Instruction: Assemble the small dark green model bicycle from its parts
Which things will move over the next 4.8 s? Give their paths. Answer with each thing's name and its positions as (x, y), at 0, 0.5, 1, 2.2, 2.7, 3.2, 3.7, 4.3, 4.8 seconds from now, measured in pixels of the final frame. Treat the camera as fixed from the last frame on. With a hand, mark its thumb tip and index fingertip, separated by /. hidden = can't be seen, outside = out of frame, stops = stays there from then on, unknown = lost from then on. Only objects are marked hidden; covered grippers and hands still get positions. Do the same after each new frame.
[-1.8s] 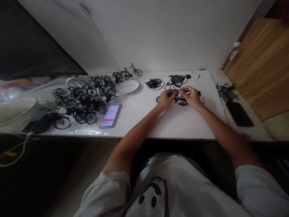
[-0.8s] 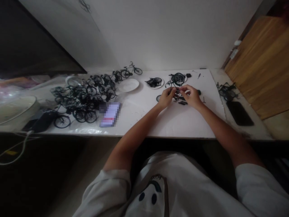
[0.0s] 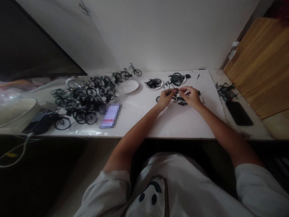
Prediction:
small dark green chain cover: hidden hidden hidden (183, 96) (183, 92) (178, 90) (177, 91) stops
left hand: (178, 90)/(178, 90) (176, 89)/(177, 90) (176, 89)/(177, 89) (174, 89)/(174, 87) (173, 87)/(174, 86) (173, 88)/(174, 86) (175, 90)/(176, 88) stops

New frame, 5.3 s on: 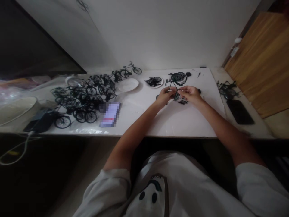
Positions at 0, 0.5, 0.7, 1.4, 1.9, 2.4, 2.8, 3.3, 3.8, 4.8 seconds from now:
left hand: (177, 90)/(176, 89) (181, 95)/(178, 90) (180, 95)/(179, 90) (180, 94)/(179, 90) (180, 94)/(179, 90) (180, 96)/(179, 90) (179, 96)/(179, 90) (176, 93)/(176, 87) stops
right hand: (176, 91)/(179, 90) (177, 91)/(180, 90) (177, 91)/(179, 90) (177, 90)/(179, 90) (177, 89)/(179, 89) (177, 89)/(179, 89) (177, 89)/(179, 89) (179, 92)/(180, 94) (177, 99)/(174, 99) (186, 90)/(184, 92)

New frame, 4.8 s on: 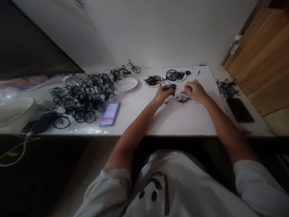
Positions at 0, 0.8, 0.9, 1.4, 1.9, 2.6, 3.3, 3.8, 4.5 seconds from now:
right hand: (186, 89)/(184, 91) (191, 92)/(191, 92) (191, 91)/(191, 91) (191, 91)/(191, 91) (183, 97)/(183, 97) (183, 96)/(183, 96) (185, 96)/(183, 95) (188, 94)/(187, 93) (191, 97)/(190, 97)

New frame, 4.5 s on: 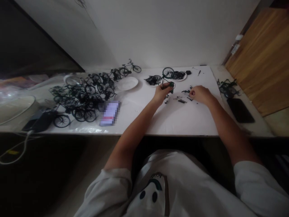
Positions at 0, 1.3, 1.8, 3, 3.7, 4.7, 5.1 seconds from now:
right hand: (191, 96)/(190, 96) (180, 97)/(182, 96) (183, 91)/(182, 92) (197, 91)/(195, 91) (196, 91)/(194, 91) (196, 91)/(191, 89) (183, 97)/(181, 96)

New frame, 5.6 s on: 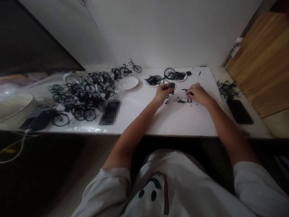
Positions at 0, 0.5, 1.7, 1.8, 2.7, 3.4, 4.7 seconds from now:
right hand: (188, 95)/(185, 96) (174, 99)/(173, 99) (179, 93)/(176, 96) (179, 94)/(176, 96) (184, 94)/(183, 95) (181, 98)/(181, 98) (183, 96)/(183, 97)

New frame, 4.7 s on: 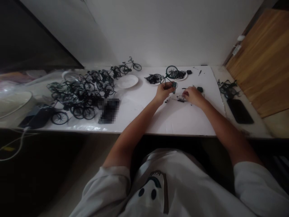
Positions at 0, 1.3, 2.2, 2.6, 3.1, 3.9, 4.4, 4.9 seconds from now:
partly assembled dark green model bicycle: (168, 84) (171, 87) (172, 87) (172, 86) (172, 87) (173, 87) (173, 87) (170, 86)
small dark green chain cover: (174, 84) (177, 87) stops
tiny black pedal piece: (184, 95) (180, 88) (180, 88) (181, 87) (181, 88) (181, 88) (180, 90) hidden
left hand: (176, 89)/(174, 85) (181, 91)/(178, 87) (181, 93)/(179, 88) (180, 93)/(179, 87) (181, 93)/(180, 89) (180, 93)/(180, 89) (179, 93)/(179, 89) (177, 90)/(177, 87)
right hand: (183, 95)/(183, 96) (180, 88)/(179, 89) (179, 90)/(180, 90) (179, 91)/(182, 85) (178, 91)/(181, 87) (178, 92)/(181, 87) (178, 92)/(181, 88) (179, 89)/(181, 90)

